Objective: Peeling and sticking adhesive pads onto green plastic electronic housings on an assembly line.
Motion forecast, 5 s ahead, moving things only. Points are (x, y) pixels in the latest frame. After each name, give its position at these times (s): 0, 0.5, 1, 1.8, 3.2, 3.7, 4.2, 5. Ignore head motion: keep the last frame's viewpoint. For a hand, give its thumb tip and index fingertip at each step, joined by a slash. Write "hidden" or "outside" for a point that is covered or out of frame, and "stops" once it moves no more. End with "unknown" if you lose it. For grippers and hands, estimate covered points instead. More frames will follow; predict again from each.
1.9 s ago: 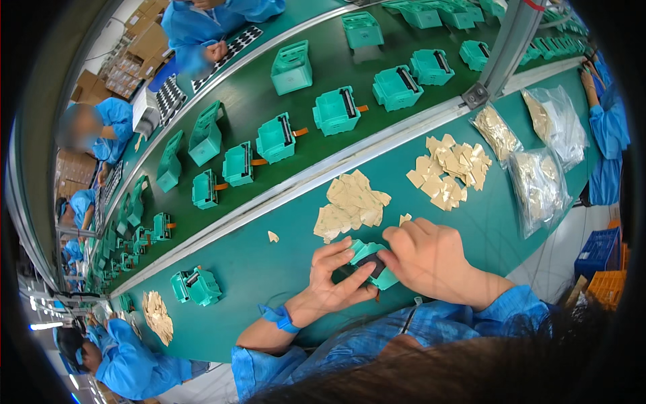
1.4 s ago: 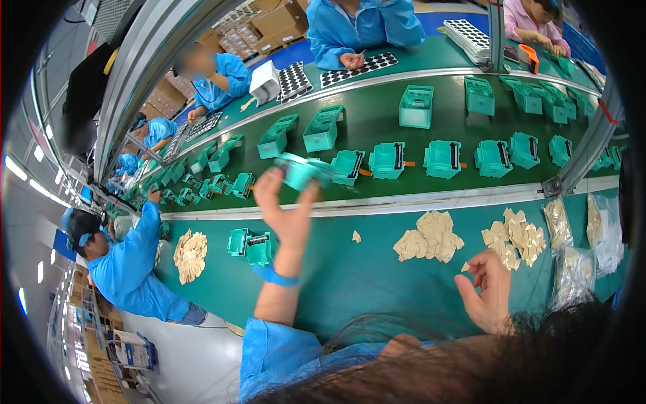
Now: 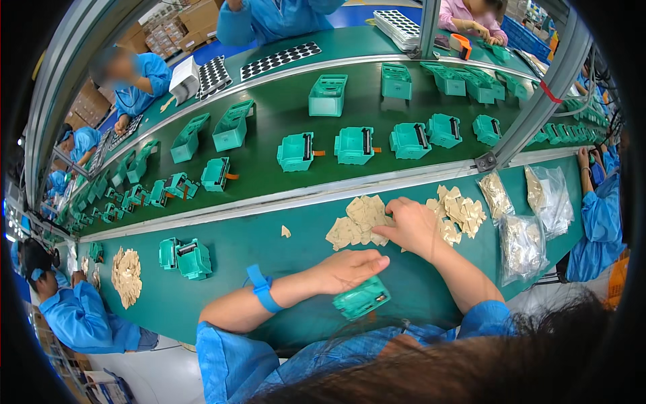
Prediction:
green plastic housing: (361, 297) (379, 286) (379, 286) (379, 286) (379, 286) (390, 290) (399, 292) (402, 291)
black adhesive pad: hidden (386, 226) (383, 235) (391, 228) (402, 256) (406, 259) (421, 265) hidden
left hand: (387, 261)/(380, 272) (376, 241)/(377, 230) (373, 244)/(375, 240) (383, 241)/(386, 236) (388, 257)/(389, 237) (387, 282)/(392, 258) (397, 299)/(396, 271) (400, 297)/(401, 266)
right hand: (381, 228)/(392, 217) (388, 229)/(395, 229) (396, 245)/(392, 234) (444, 219)/(444, 214) (445, 225)/(449, 225) (414, 259)/(420, 255) stops

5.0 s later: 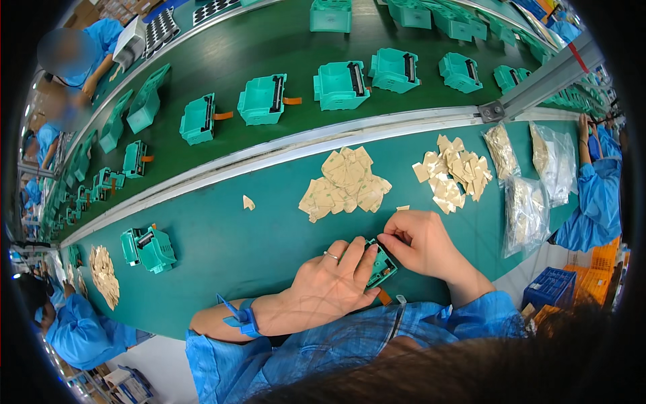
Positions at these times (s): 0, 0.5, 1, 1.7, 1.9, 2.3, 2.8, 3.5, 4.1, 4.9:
green plastic housing: (376, 265) (380, 264) (385, 263) (385, 264) (386, 264) (388, 264) (383, 266) (138, 156) (116, 174) (116, 174)
green plastic housing: (262, 99) (262, 99) (262, 99) (262, 99) (262, 99) (262, 99) (262, 99) (262, 99) (256, 142) (374, 268)
black adhesive pad: hidden hidden (392, 268) (389, 268) (390, 268) (389, 266) (380, 262) hidden hidden hidden
left hand: (371, 286)/(371, 250) (373, 286)/(375, 248) (371, 283)/(375, 261) (370, 285)/(367, 268) (369, 286)/(367, 269) (370, 286)/(368, 267) (367, 277)/(366, 263) (148, 159)/(129, 150) (257, 139)/(241, 144) (376, 229)/(370, 213)
right hand: (384, 240)/(393, 239) (384, 236)/(391, 235) (399, 260)/(400, 258) (397, 262)/(415, 250) (397, 263)/(415, 251) (393, 263)/(410, 250) (385, 255)/(393, 232) (395, 233)/(402, 231) (407, 215)/(412, 215) (356, 159)/(349, 151)

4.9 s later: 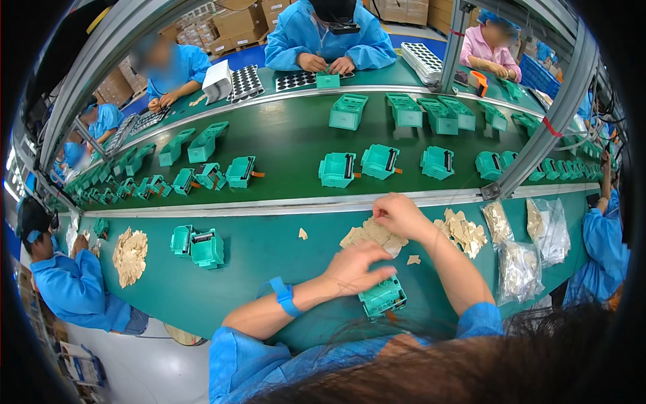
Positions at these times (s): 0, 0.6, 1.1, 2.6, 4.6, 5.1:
green plastic housing: (382, 296) (383, 296) (383, 296) (383, 296) (399, 294) (399, 293)
black adhesive pad: hidden (382, 248) (390, 253) (402, 283) (418, 282) (411, 283)
left hand: (388, 269)/(385, 259) (377, 256)/(381, 252) (380, 261)/(383, 258) (387, 281)/(397, 261) (395, 311)/(396, 284) (394, 309)/(399, 281)
right hand: (380, 221)/(376, 214) (393, 259)/(392, 250) (419, 245)/(420, 243) (445, 249)/(449, 243) (409, 279)/(413, 278) (406, 278)/(410, 278)

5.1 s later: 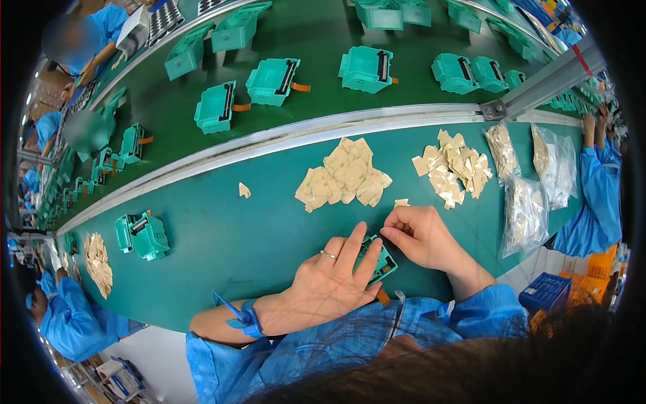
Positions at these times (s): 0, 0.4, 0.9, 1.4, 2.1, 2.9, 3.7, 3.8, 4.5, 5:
green plastic housing: (376, 262) (381, 263) (382, 267) (383, 268) (168, 144) (150, 133) stops
green plastic housing: (273, 81) (273, 81) (273, 81) (273, 81) (273, 81) (273, 81) (381, 301) (245, 398) stops
black adhesive pad: (392, 254) (383, 262) (384, 272) (384, 272) hidden hidden hidden hidden hidden hidden
black adhesive pad: hidden hidden hidden hidden hidden hidden hidden hidden (363, 197) (385, 200)
left hand: (373, 280)/(374, 245) (370, 282)/(369, 257) (369, 289)/(367, 266) (368, 287)/(370, 268) (210, 162)/(162, 145) (234, 115)/(233, 95) (393, 239)/(381, 233) (381, 236)/(378, 217) (356, 205)/(361, 200) (366, 211)/(368, 206)
right hand: (385, 233)/(390, 232) (390, 251)/(390, 246) (391, 264)/(405, 251) (390, 265)/(405, 256) (425, 239)/(437, 225) (397, 235)/(408, 233) (351, 159)/(341, 151) (358, 162)/(353, 154) (378, 203)/(379, 201) (405, 202)/(409, 199)

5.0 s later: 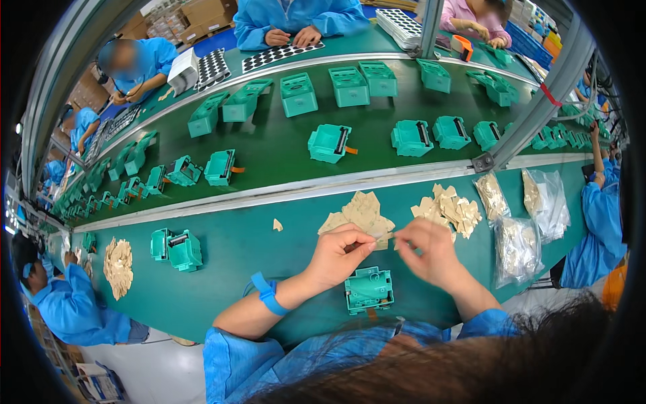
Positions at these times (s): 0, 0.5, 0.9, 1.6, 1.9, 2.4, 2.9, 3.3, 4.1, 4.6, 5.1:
green plastic housing: (368, 290) (368, 290) (368, 290) (368, 290) (368, 290) (368, 290) (368, 290) (368, 290) (326, 330) (336, 331) (336, 332)
black adhesive pad: (384, 238) (347, 245) (312, 251) (322, 268) (327, 274) (331, 274) (331, 276) (329, 288) (348, 318) (342, 323) (343, 322)
left hand: (369, 247)/(371, 244) (324, 275)/(321, 272) (310, 265)/(308, 263) (320, 283)/(317, 280) (326, 294)/(322, 289) (330, 298)/(329, 290) (332, 299)/(330, 292) (319, 301)/(320, 287) (309, 357)/(313, 327) (319, 352)/(313, 323) (321, 350)/(317, 322)
right hand: (400, 240)/(402, 237) (341, 267)/(340, 266) (384, 237)/(382, 233) (326, 282)/(323, 277) (330, 292)/(327, 286) (339, 289)/(336, 288) (344, 288)/(343, 289) (410, 243)/(414, 249) (340, 312)/(349, 314) (332, 318)/(342, 320) (334, 317)/(343, 319)

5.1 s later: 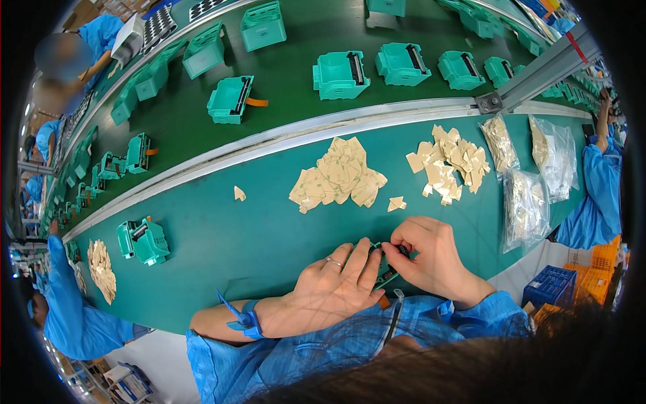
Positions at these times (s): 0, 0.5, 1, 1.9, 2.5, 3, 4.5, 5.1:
green plastic housing: (382, 265) (383, 266) (396, 259) (401, 264) (159, 113) (120, 156) stops
black adhesive pad: (401, 250) (398, 253) (394, 256) (386, 263) (155, 116) hidden hidden hidden
left hand: (375, 286)/(372, 255) (374, 285)/(374, 252) (370, 278)/(373, 252) (371, 284)/(368, 263) (190, 128)/(158, 121) (234, 108)/(216, 83) (341, 198)/(347, 172) (339, 199)/(344, 176)
right hand: (389, 246)/(402, 247) (387, 242)/(398, 239) (404, 246)/(405, 232) (395, 257)/(409, 248) (421, 232)/(432, 219) (402, 232)/(411, 225) (373, 189)/(380, 171) (364, 183)/(368, 170)

